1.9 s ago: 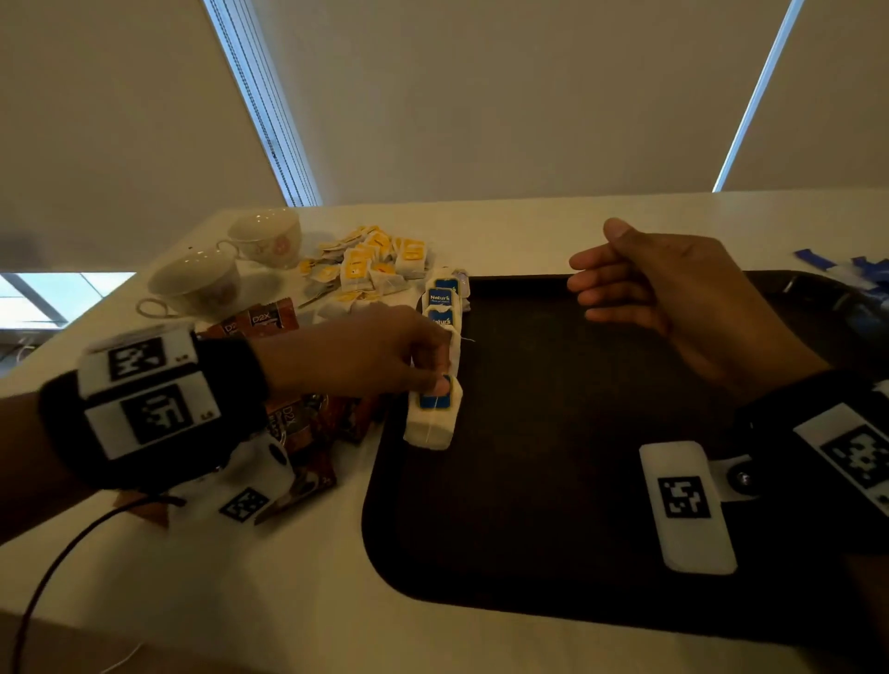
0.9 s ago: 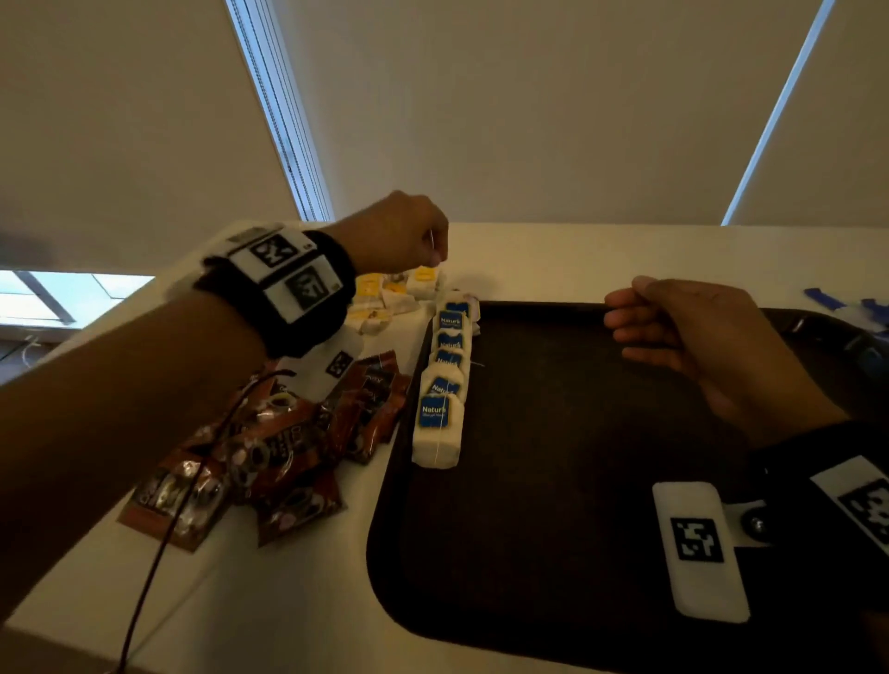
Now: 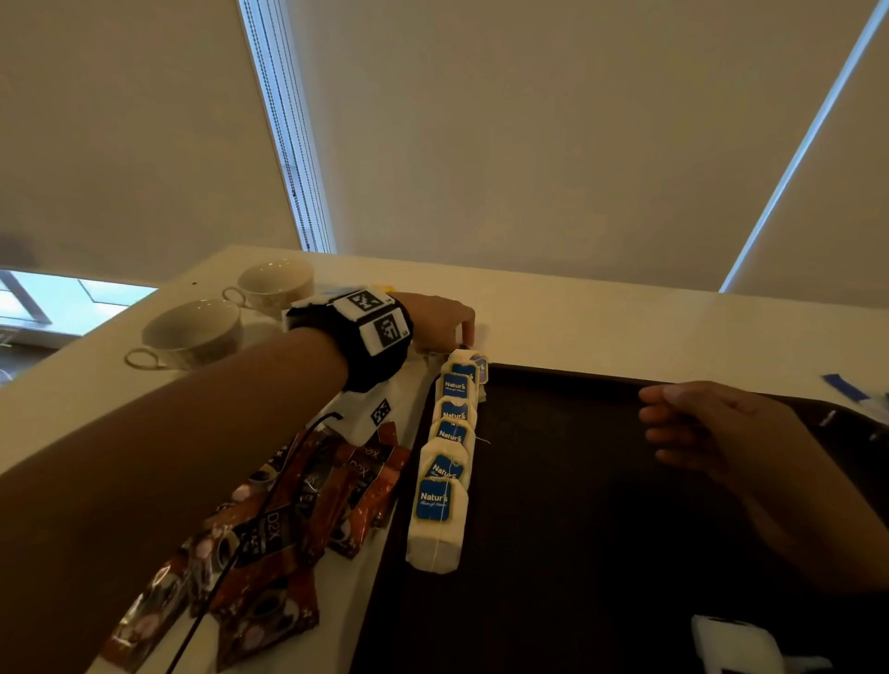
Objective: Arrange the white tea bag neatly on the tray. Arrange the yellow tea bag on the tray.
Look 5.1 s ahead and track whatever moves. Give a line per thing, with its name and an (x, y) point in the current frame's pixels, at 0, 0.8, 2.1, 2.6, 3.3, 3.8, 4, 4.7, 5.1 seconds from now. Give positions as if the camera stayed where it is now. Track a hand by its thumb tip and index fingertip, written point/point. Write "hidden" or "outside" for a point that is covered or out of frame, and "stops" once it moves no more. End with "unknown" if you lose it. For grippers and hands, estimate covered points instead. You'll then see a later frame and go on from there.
white tea bag with blue label: hidden (421, 528) (433, 551) stops
bunch of yellow tea bags: (375, 310) (375, 310) (375, 310) (375, 319) (352, 262) (654, 432) (690, 425) (678, 429) (673, 418)
yellow tea bag: hidden hidden hidden hidden hidden hidden hidden (641, 386) (585, 319)
left hand: (454, 346)/(466, 337) (433, 519)/(447, 503) (383, 326)/(398, 267) (376, 330)/(387, 313) (372, 263)/(357, 249) (692, 450)/(675, 418) (703, 438)/(703, 381) (637, 378)/(640, 357) (580, 303)/(578, 289)
right hand: (669, 390)/(638, 397) (660, 388)/(634, 396) (656, 400)/(629, 408) (650, 388)/(627, 409) (652, 388)/(623, 396) (722, 318)/(584, 351) (734, 329)/(614, 340) (671, 359)/(622, 363) (671, 363)/(628, 375)

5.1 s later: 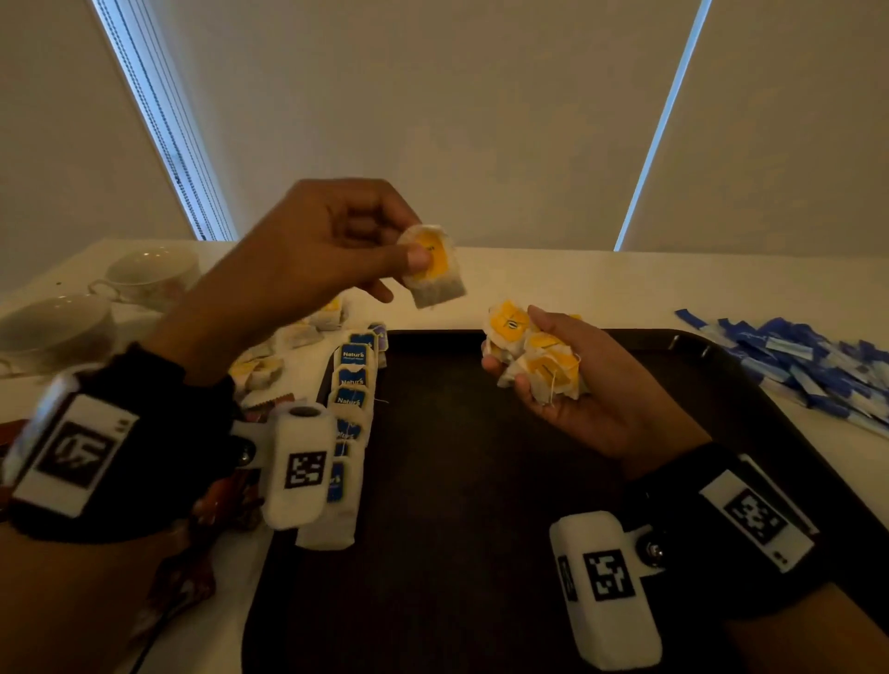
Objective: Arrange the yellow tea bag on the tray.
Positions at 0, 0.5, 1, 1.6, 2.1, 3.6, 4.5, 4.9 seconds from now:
bunch of yellow tea bags: (533, 352) (533, 352) (535, 354) (536, 355) (520, 366) (521, 370) stops
yellow tea bag: (432, 264) (323, 513) (314, 534) (312, 562) (314, 571) (322, 544) stops
yellow tea bag: hidden hidden hidden hidden hidden (415, 296) (317, 590) (311, 619)
left hand: (429, 251)/(428, 239) (354, 483)/(354, 466) (343, 506)/(335, 481) (334, 522)/(340, 481) (346, 555)/(364, 544) (407, 260)/(417, 249) (334, 530)/(338, 523) (327, 600)/(356, 536)
right hand: (529, 304)/(496, 320) (525, 309)/(498, 315) (527, 309)/(501, 316) (529, 308)/(505, 314) (505, 321)/(477, 331) (505, 325)/(475, 327) stops

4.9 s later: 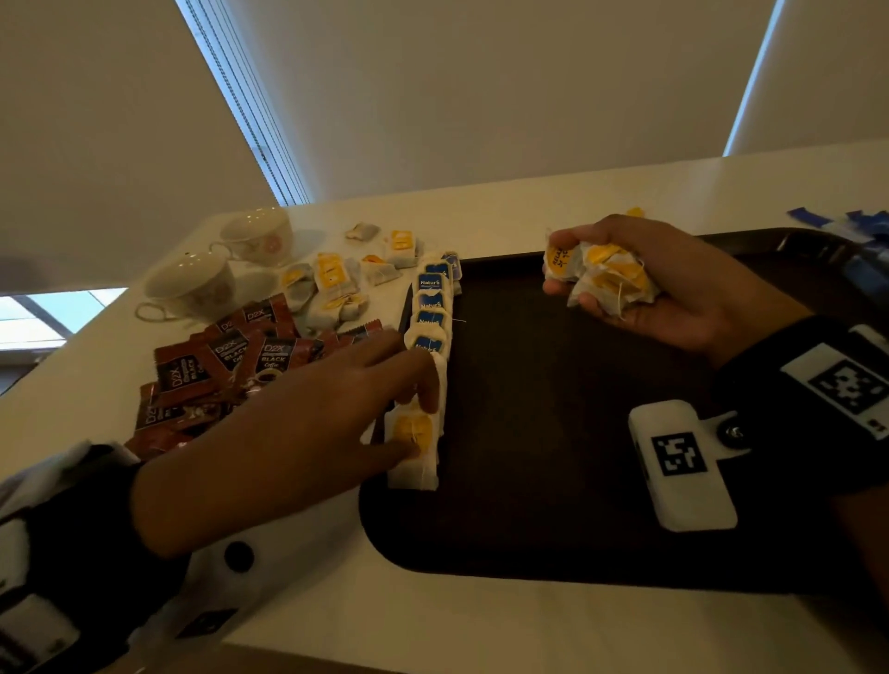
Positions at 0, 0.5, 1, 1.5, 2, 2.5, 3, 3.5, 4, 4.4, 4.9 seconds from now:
bunch of yellow tea bags: (601, 271) (585, 286) (586, 290) (590, 277) (591, 277) (588, 278) (590, 281) (594, 287) (615, 271) (633, 263) (622, 265)
yellow tea bag marked RELAX: hidden hidden (525, 282) (459, 313) (401, 493) (402, 478) (413, 491) (404, 478) stops
yellow tea bag marked TEA: hidden hidden hidden (535, 270) (535, 269) (535, 273) (537, 275) (522, 275) (472, 212) (472, 258) (483, 266)
left hand: (424, 464)/(445, 412) (442, 410)/(457, 398) (523, 266)/(501, 270) (441, 308)/(427, 306) (394, 468)/(404, 452) (422, 486)/(430, 451) (413, 515)/(432, 492) (512, 257)/(483, 265) (458, 203)/(453, 200) (468, 246)/(460, 247) (486, 257)/(480, 247)
right hand: (578, 227)/(549, 234) (557, 245)/(520, 253) (553, 256)/(505, 255) (560, 237)/(534, 245) (563, 234)/(532, 242) (563, 237)/(532, 243) (561, 241)/(528, 248) (553, 247)/(516, 251) (583, 218)/(553, 222) (609, 210)/(584, 217) (597, 213)/(565, 223)

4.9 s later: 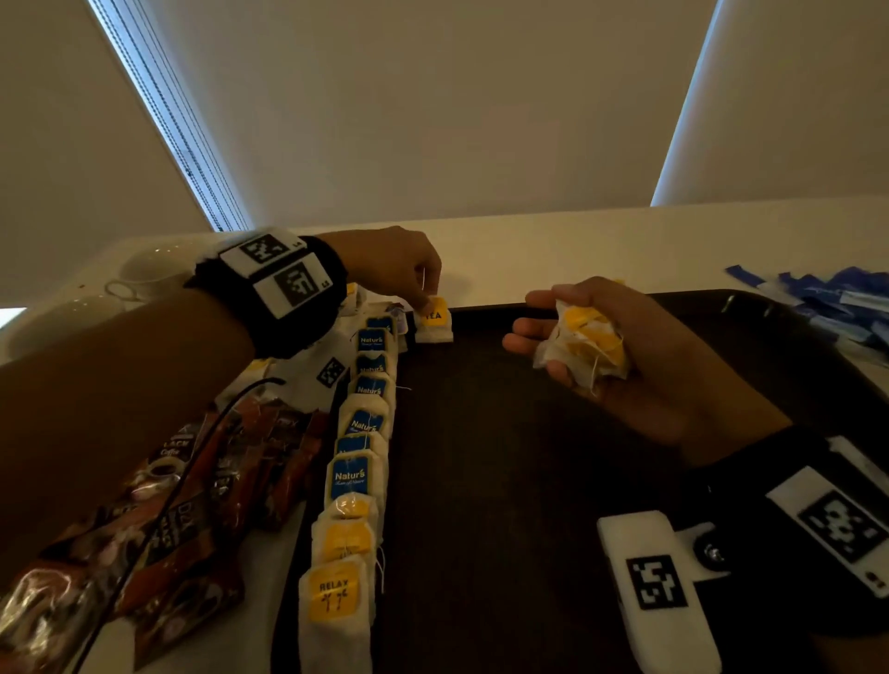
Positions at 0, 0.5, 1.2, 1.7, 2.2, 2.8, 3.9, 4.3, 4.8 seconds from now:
bunch of yellow tea bags: (583, 343) (571, 343) (559, 370) (570, 349) (578, 340) (603, 322) (597, 326) (589, 333) (566, 385)
yellow tea bag: hidden hidden (524, 312) (508, 322) (511, 313) (410, 324) (427, 345) (423, 351) (423, 351)
left hand: (437, 309)/(430, 297) (463, 270)/(477, 257) (509, 294)/(502, 293) (498, 301)/(488, 299) (514, 291)/(507, 281) (434, 309)/(429, 293) (451, 329)/(448, 306) (433, 283)/(439, 275) (505, 321)/(539, 278)
right hand: (557, 286)/(522, 292) (577, 236)/(494, 300) (520, 313)/(479, 317) (544, 271)/(492, 297) (552, 271)/(511, 281) (598, 261)/(572, 264) (584, 266)/(558, 278) (570, 268)/(541, 283) (529, 312)/(498, 368)

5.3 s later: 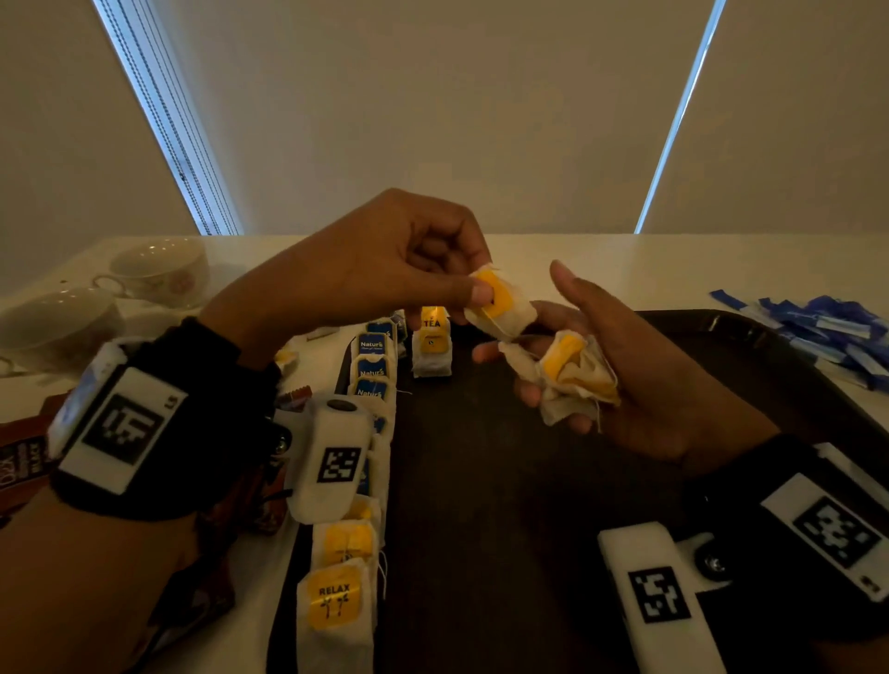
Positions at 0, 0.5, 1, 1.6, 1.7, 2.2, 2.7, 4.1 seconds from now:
bunch of yellow tea bags: (569, 375) (573, 381) (588, 361) (590, 357) (588, 358) (590, 358) (590, 357) (559, 380)
yellow tea bag: (500, 303) (491, 323) (433, 358) (421, 368) (426, 370) (439, 366) (419, 362) (434, 359)
left hand: (495, 292)/(495, 278) (492, 296)/(508, 279) (445, 336)/(454, 330) (444, 353)/(451, 350) (441, 350)/(452, 348) (458, 374)/(488, 353) (426, 369)/(444, 371) (516, 301)/(513, 306)
right hand: (553, 267)/(473, 314) (517, 322)/(503, 339) (547, 305)/(528, 315) (550, 303)/(530, 314) (549, 302)/(528, 315) (552, 300)/(531, 312) (553, 300)/(530, 312) (523, 345)/(485, 317)

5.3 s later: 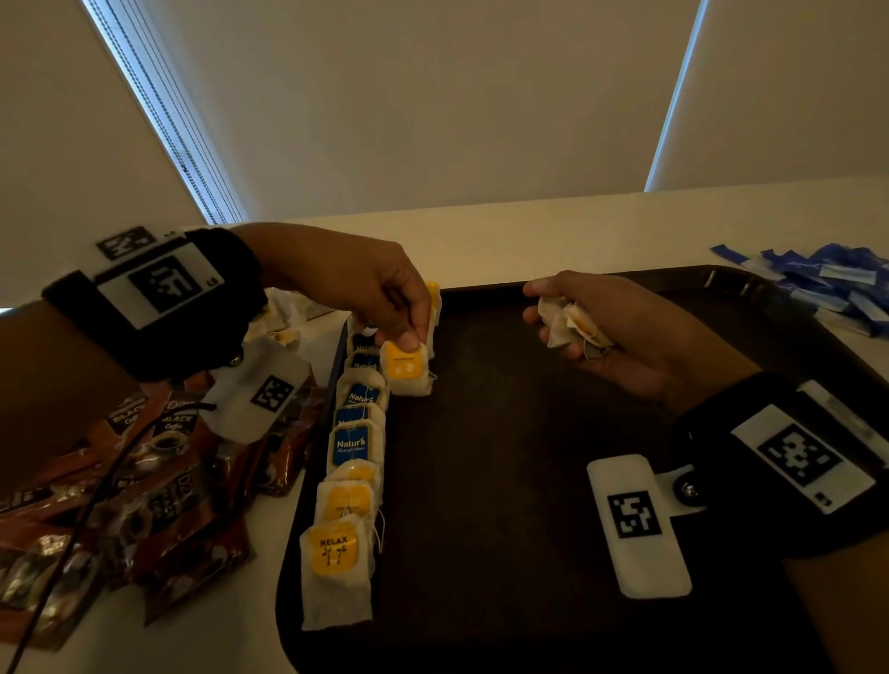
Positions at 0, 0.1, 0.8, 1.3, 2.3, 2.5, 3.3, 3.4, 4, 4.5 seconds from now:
bunch of yellow tea bags: (575, 327) (573, 326) (572, 322) (561, 325) (526, 332) (534, 317) (540, 287) (543, 283) (552, 276) (551, 277)
yellow tea bag: hidden hidden hidden hidden (504, 283) (489, 279) (489, 283) (467, 287) (418, 372) (414, 377)
left hand: (420, 346)/(420, 351) (417, 347)/(419, 349) (420, 360)/(428, 338) (451, 314)/(450, 307) (493, 255)/(490, 251) (482, 254)/(476, 248) (466, 265)/(455, 250) (443, 273)/(436, 258) (422, 357)/(423, 344) (421, 363)/(427, 349)
right hand: (527, 285)/(515, 290) (527, 285)/(515, 290) (535, 271)/(518, 290) (540, 239)/(499, 289) (522, 235)/(475, 277) (506, 272)/(491, 277) (537, 251)/(510, 262) (546, 247)/(517, 259) (559, 243)/(528, 253) (558, 244)/(528, 255)

